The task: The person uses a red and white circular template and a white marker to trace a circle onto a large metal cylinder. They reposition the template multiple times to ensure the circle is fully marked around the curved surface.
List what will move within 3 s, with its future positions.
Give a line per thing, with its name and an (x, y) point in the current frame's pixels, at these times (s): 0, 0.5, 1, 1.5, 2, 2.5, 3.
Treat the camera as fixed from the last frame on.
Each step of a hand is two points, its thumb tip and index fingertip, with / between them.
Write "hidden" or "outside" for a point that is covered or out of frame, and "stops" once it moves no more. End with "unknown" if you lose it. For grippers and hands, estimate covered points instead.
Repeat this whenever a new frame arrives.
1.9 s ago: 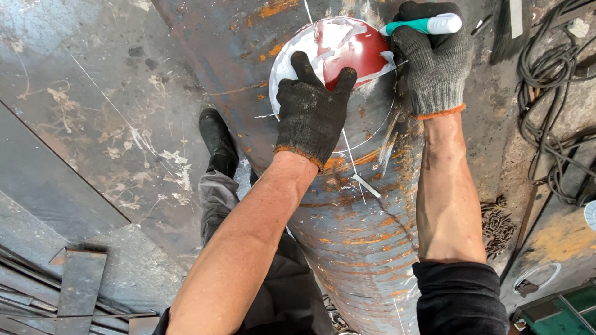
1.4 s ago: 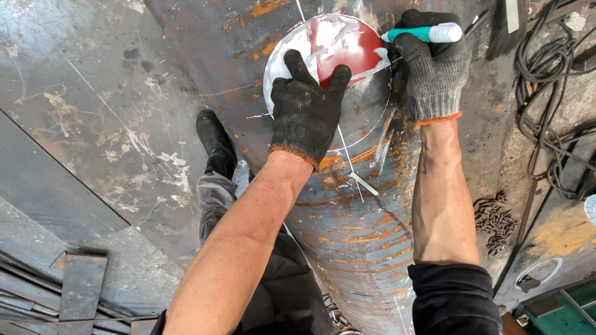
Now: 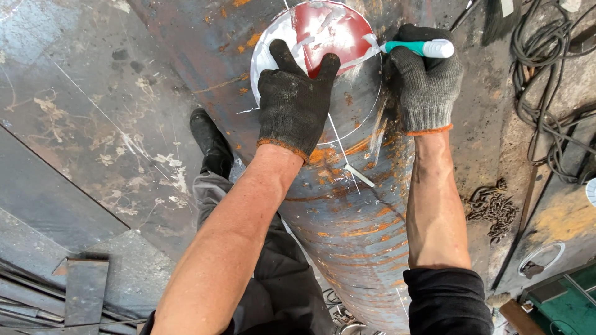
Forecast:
red and white template: (313, 43) (307, 45) (307, 16) (323, 10) (365, 13) (374, 20) (370, 17)
green and white marker: (417, 47) (421, 49) (217, 81) (214, 102) (227, 103) (233, 103) (236, 92)
left hand: (312, 84)/(331, 56) (316, 79)/(332, 55) (343, 82)/(339, 63) (358, 73)/(355, 55) (362, 80)/(360, 67) (364, 87)/(360, 74) (351, 73)/(350, 62)
right hand: (396, 51)/(408, 32) (403, 52)/(414, 29) (215, 103)/(199, 79) (218, 120)/(210, 103) (237, 117)/(228, 103) (245, 115)/(239, 99) (244, 99)/(242, 88)

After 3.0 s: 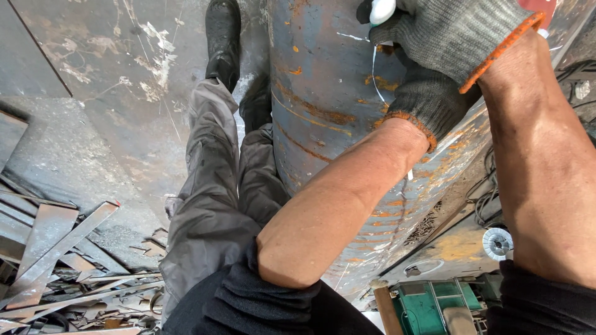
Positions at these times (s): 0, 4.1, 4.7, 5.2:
red and white template: (542, 13) (475, 8) stops
left hand: (476, 62)/(472, 48) (476, 70)/(500, 37) stops

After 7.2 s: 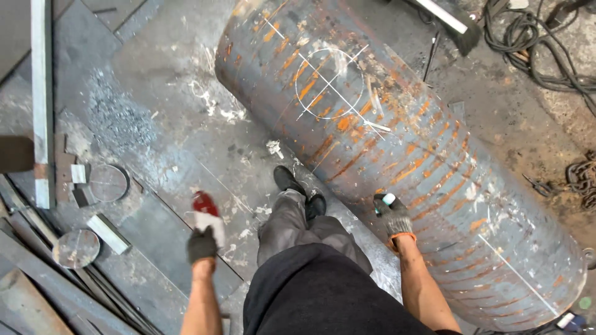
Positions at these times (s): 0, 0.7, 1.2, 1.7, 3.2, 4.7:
red and white template: (208, 218) (227, 241) (175, 240) (194, 222) (234, 196) (36, 44)
green and white marker: (387, 201) (389, 275) (295, 228) (255, 237) (224, 201) (17, 48)
white chalk stick: (377, 127) (377, 127) (377, 127) (377, 127) hidden (235, 94)
left hand: (210, 223)/(203, 225) (223, 236)/(220, 242) (166, 243)/(172, 241) (180, 235)/(188, 223) (212, 199)/(216, 199) outside/(12, 42)
right hand: (376, 200)/(375, 194) (379, 273)/(382, 278) (283, 239)/(292, 238) (240, 239)/(243, 228) (374, 116)/(377, 111) (214, 86)/(218, 81)

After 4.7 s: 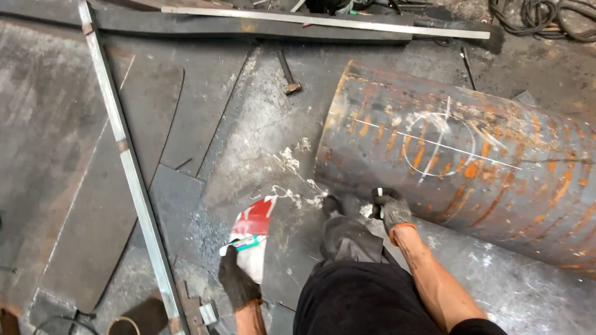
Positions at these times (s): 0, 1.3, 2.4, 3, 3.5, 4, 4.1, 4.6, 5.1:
red and white template: (251, 234) outside outside (493, 81) (489, 88) (498, 101) (513, 111) (514, 129) (513, 144)
green and white marker: (242, 245) outside outside (484, 74) (478, 83) (489, 99) (491, 107) (501, 123) (506, 135)
white chalk stick: (380, 193) hidden hidden hidden (375, 114) (378, 118) stops
left hand: (229, 248)/(235, 241) outside outside (484, 65)/(491, 69) (478, 74)/(485, 79) (487, 94)/(496, 96) (488, 98)/(500, 101) (498, 116)/(509, 119) (502, 129)/(504, 132)
right hand: (378, 198)/(376, 191) (344, 72)/(348, 76) (365, 77)/(363, 80) (376, 110)/(375, 117) (378, 111)/(380, 114) (380, 117)/(381, 122) (378, 118)/(378, 122) (379, 114)/(379, 118) (382, 119)/(381, 124)

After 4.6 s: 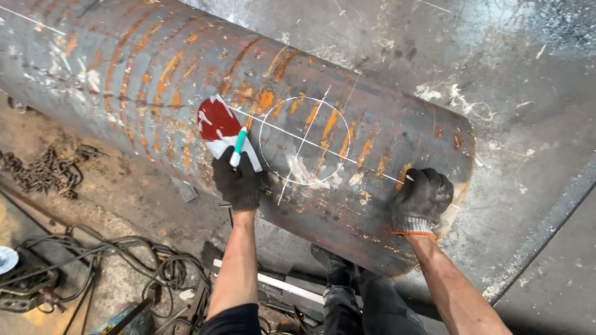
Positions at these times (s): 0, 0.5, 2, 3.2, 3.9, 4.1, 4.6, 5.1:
red and white template: (226, 133) (223, 120) (219, 123) (262, 14) outside outside outside outside
green and white marker: (239, 145) (230, 132) (228, 132) (261, 13) outside outside outside outside
large rusty metal cylinder: (233, 116) (253, 119) (238, 121) (255, 88) (269, 41) (280, 13) outside outside
white chalk stick: (410, 178) (406, 171) (399, 179) (365, 128) (381, 79) (417, 12) outside outside
left hand: (244, 155)/(230, 149) (234, 141)/(231, 138) (232, 141)/(218, 134) (262, 31)/(254, 23) outside outside outside outside
right hand: (408, 181)/(409, 173) (406, 172)/(408, 164) (395, 179)/(397, 176) (361, 131)/(364, 131) (378, 77)/(382, 79) (405, 31)/(408, 34) outside outside

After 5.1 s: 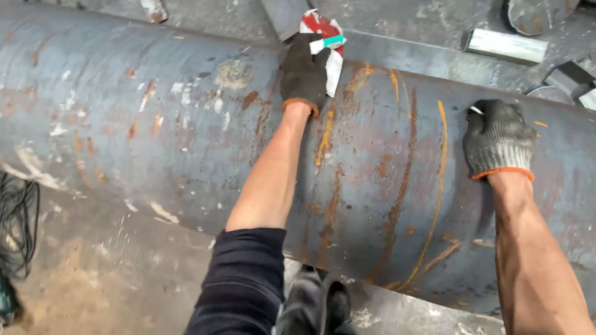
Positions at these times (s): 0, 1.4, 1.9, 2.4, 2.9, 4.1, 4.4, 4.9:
red and white template: (323, 47) (306, 68) (319, 61) (317, 64) (305, 67) (283, 77) (521, 46) (492, 97)
green and white marker: (328, 43) (310, 95) (325, 82) (322, 80) (310, 87) (277, 88) (506, 62) (481, 109)
large rusty metal cylinder: (307, 158) (304, 115) (281, 111) (282, 119) (335, 126) (473, 88) (433, 90) (400, 119)
white chalk stick: (477, 111) (490, 43) (493, 69) (496, 103) (500, 148) (475, 155) (487, 238) outside
left hand: (325, 43)/(316, 31) (306, 115)/(296, 100) (320, 101)/(308, 83) (314, 104)/(309, 81) (306, 104)/(295, 86) (276, 99)/(261, 97) (487, 77)/(472, 62) (475, 122)/(465, 105)
right hand: (478, 109)/(478, 108) (498, 48)/(506, 46) unknown

